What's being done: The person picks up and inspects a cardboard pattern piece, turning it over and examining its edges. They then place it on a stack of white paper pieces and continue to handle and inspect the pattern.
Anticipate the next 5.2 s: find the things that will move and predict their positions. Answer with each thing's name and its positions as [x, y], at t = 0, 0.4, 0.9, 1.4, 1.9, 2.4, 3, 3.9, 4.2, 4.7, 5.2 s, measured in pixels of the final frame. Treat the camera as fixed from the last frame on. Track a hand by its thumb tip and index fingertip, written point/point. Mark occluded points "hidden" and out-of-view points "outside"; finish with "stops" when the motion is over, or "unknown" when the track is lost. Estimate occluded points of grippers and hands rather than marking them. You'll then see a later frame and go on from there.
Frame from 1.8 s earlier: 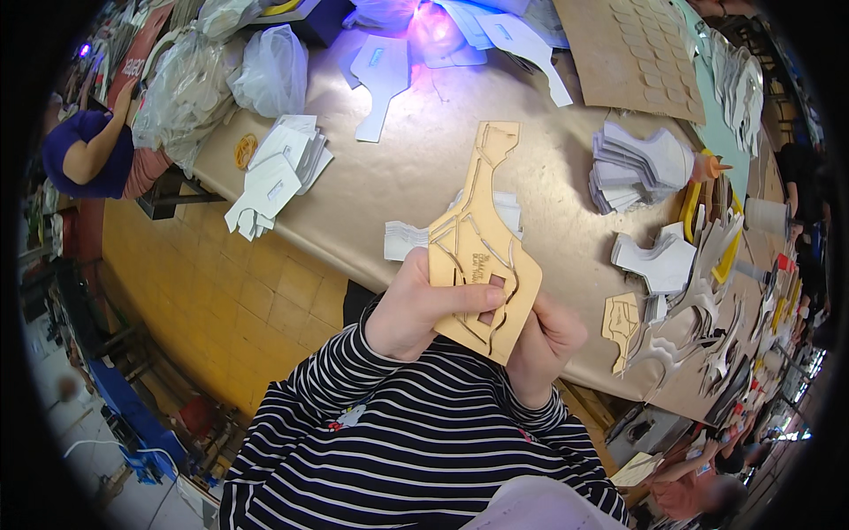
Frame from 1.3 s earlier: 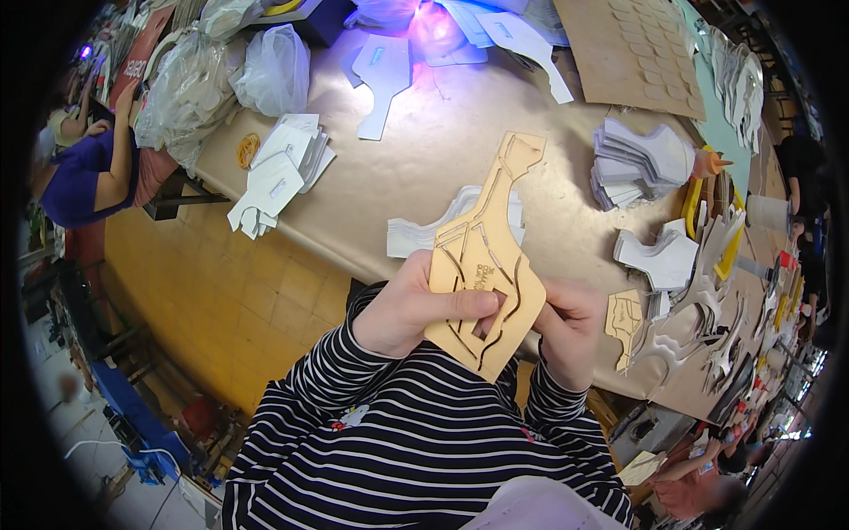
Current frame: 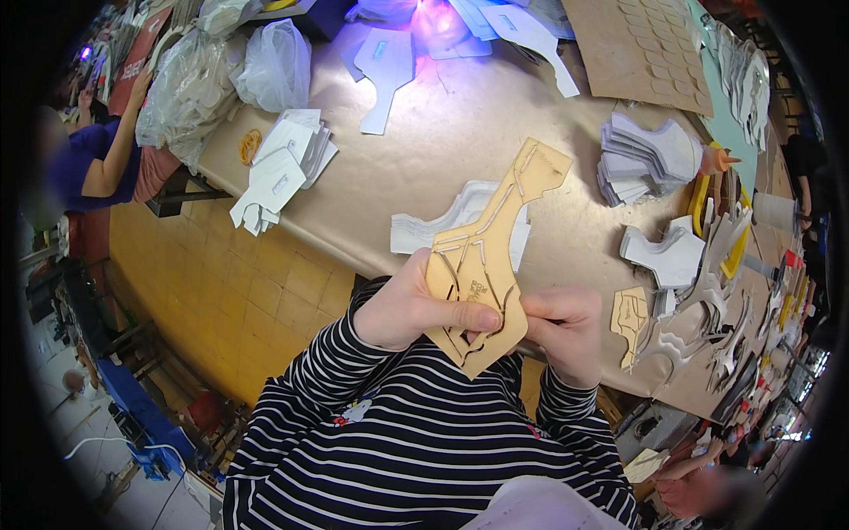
tan slotted cardboard template: [486, 258] [486, 257] [489, 263] [489, 262] [490, 261] [486, 266] [485, 263] [485, 287] [565, 303] [568, 302] [572, 309]
left hand: [501, 320]/[506, 280] [504, 319]/[508, 271] [503, 318]/[511, 269] [508, 317]/[510, 269] [507, 315]/[510, 273] [501, 323]/[506, 276] [500, 311]/[503, 267] [482, 259]/[507, 259] [498, 260]/[513, 256] [495, 264]/[514, 271] [506, 262]/[514, 281]
right hand: [507, 315]/[493, 305] [506, 305]/[498, 289] [510, 292]/[508, 275] [508, 298]/[503, 280] [519, 293]/[512, 272] [507, 320]/[494, 308] [507, 291]/[503, 267] [524, 264]/[510, 224] [526, 273]/[517, 251] [541, 269]/[517, 262] [552, 286]/[506, 255]

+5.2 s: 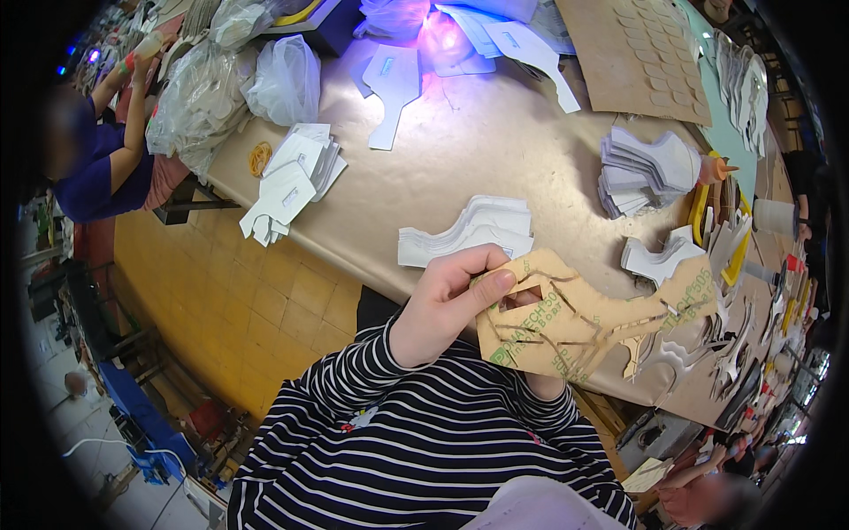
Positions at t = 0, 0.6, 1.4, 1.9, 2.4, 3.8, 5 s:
left hand: [509, 274]/[517, 292] [506, 281]/[506, 306] [496, 290]/[500, 324] [500, 286]/[506, 311] [500, 284]/[501, 315] [499, 288]/[508, 314] [500, 288]/[507, 308]
right hand: [554, 297]/[510, 267] [555, 284]/[529, 230] [562, 262]/[504, 247] [559, 287]/[533, 236] [575, 276]/[526, 239] [563, 285]/[524, 236] [530, 312]/[505, 256]

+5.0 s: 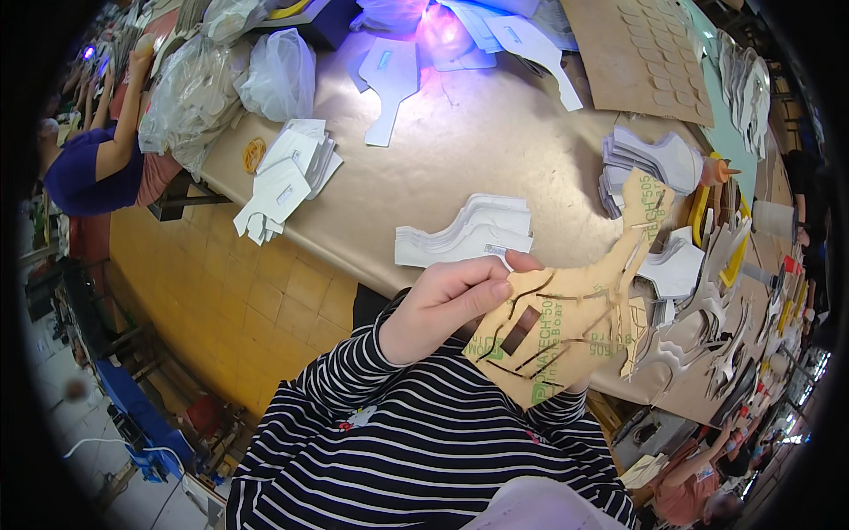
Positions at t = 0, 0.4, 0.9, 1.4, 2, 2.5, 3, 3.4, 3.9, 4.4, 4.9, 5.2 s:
tan slotted cardboard template: [568, 318] [567, 302] [590, 331] [525, 271] [471, 152] [471, 152] [471, 152] [471, 152] [471, 152] [484, 158] [532, 120] [533, 128]
stack of white cut pieces: [476, 235] [476, 235] [476, 235] [476, 235] [476, 235] [489, 241] [497, 261] [478, 269] [492, 266] [445, 234] [458, 233] [450, 236]
purple craft knife: hidden hidden hidden [612, 294] [615, 256] [557, 254] stops
thin white marking pen: hidden hidden hidden hidden hidden hidden hidden hidden [618, 234] [523, 132] [578, 148] [576, 150]
left hand: [500, 286]/[507, 306] [497, 279]/[505, 302] [508, 286]/[519, 296] [472, 230]/[485, 225] [434, 192]/[435, 156] [446, 225]/[441, 188] [467, 275]/[469, 244] [437, 251]/[456, 232] [452, 255]/[465, 230] [422, 250]/[419, 213] [438, 232]/[432, 207] [442, 244]/[435, 208]
right hand: [530, 311]/[505, 252] [538, 286]/[509, 245] [549, 273]/[545, 225] [563, 220]/[569, 199] [670, 257]/[677, 230] [519, 278]/[526, 255] [523, 273]/[527, 252] [571, 283]/[587, 253] [610, 266]/[600, 245] [505, 165]/[497, 129] [548, 146]/[543, 124] [546, 155]/[546, 130]

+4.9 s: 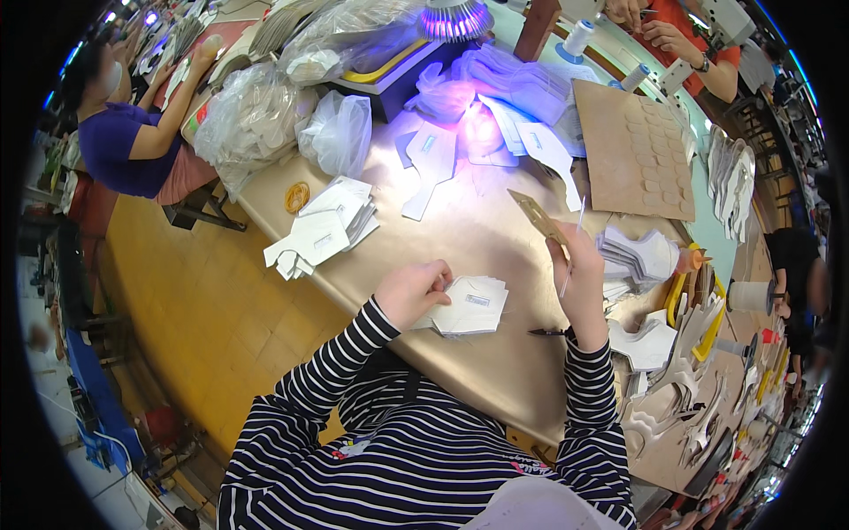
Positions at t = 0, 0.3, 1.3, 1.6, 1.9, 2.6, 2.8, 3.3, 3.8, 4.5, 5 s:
tan slotted cardboard template: [541, 220] [540, 226] [479, 245] [500, 255] [560, 254] [539, 265] [491, 239] [477, 218] [453, 214] [481, 236] [483, 240]
thin white marking pen: [574, 245] [573, 247] [532, 249] [521, 250] [605, 258] [598, 254] [532, 213] [515, 242] [534, 243] [541, 233] [548, 244]
white cut piece with label: [470, 303] [470, 305] [446, 285] [443, 217] [475, 208] [492, 207] [498, 193] stops
white cut piece with label: [547, 148] [547, 148] [547, 148] [547, 148] [420, 155] [431, 152] stops
left hand: [446, 305]/[445, 282] [449, 315]/[449, 283] [416, 303]/[412, 295] [413, 244]/[416, 232] [452, 190]/[426, 135] [465, 242]/[475, 191] [457, 221]/[458, 182] [460, 237]/[446, 197] [470, 250]/[475, 238] [435, 246]/[441, 229] [428, 248]/[444, 235]
right hand: [551, 242]/[550, 224] [548, 250]/[550, 229] [463, 221]/[470, 188] [499, 255]/[510, 210] [575, 251]/[581, 235] [563, 266]/[563, 256] [509, 243]/[500, 218] [479, 285]/[483, 221] [507, 235]/[504, 216] [515, 266]/[516, 215] [518, 267]/[521, 224]

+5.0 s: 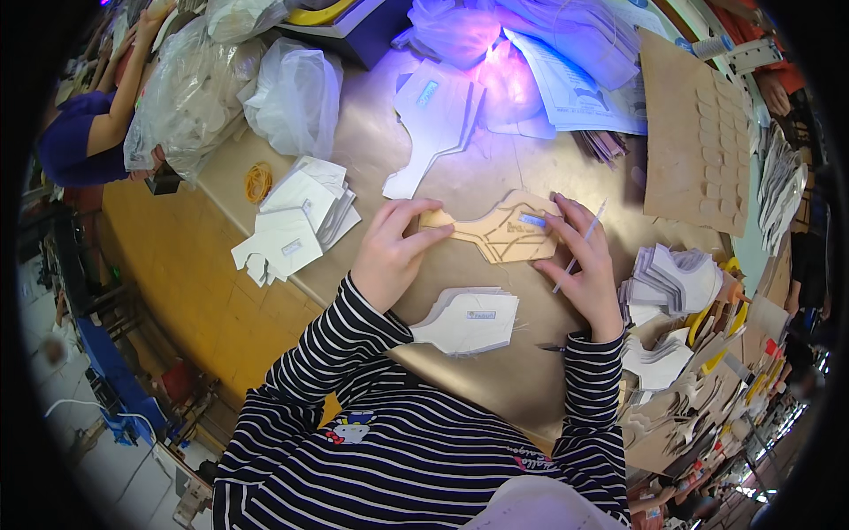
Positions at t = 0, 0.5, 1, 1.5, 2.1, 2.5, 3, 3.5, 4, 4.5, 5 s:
tan slotted cardboard template: [499, 231] [499, 229] [500, 227] [501, 221] [488, 212] stops
thin white marking pen: [580, 245] [581, 244] [578, 244] [578, 236] [566, 200] [568, 202] [563, 207] [564, 206] [564, 207] stops
white cut piece with label: [531, 220] [531, 220] [531, 220] [527, 219] [497, 194] [495, 191] stops
left hand: [427, 239]/[448, 226] [422, 244]/[441, 224] [469, 267]/[495, 232] [463, 248]/[485, 229] [465, 245]/[474, 179] [467, 247]/[474, 179] [464, 252]/[476, 179] [456, 258]/[477, 176] [455, 257]/[480, 174] [450, 255]/[481, 187] [465, 254]/[479, 180]
right hand: [539, 266]/[549, 215] [541, 261]/[547, 229] [542, 258]/[547, 230] [542, 241]/[554, 213] [531, 205]/[531, 183] [531, 210]/[533, 187] [522, 235]/[527, 191] stops

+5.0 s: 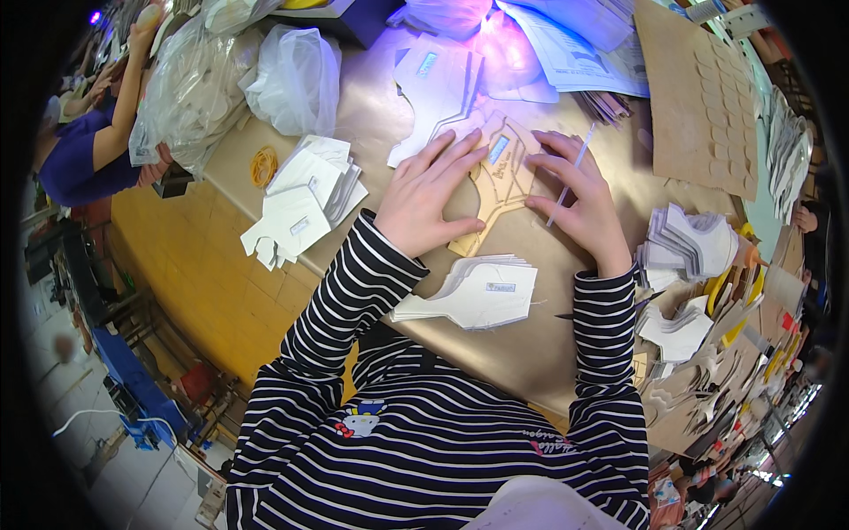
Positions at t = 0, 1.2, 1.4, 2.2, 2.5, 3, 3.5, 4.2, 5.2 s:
tan slotted cardboard template: [497, 183] [497, 181] [496, 181] [497, 200] [498, 199] [501, 198] [502, 182] [501, 183] hidden
thin white marking pen: [570, 178] [571, 173] [573, 173] [527, 148] [520, 159] [512, 145] [549, 119] [535, 112] [556, 135]
left hand: [475, 225]/[484, 149] [476, 226]/[486, 151] [478, 226]/[493, 163] [480, 227]/[496, 179] [482, 229]/[487, 184] [481, 228]/[497, 181] [481, 228]/[505, 174] [480, 227]/[503, 174] unknown
right hand: [534, 201]/[536, 160] [535, 191]/[537, 156] [537, 188]/[539, 155] [504, 159]/[499, 150] [498, 175]/[495, 165] [495, 160]/[489, 148] [518, 134]/[518, 123] [513, 130]/[514, 118] [534, 141]/[532, 132]

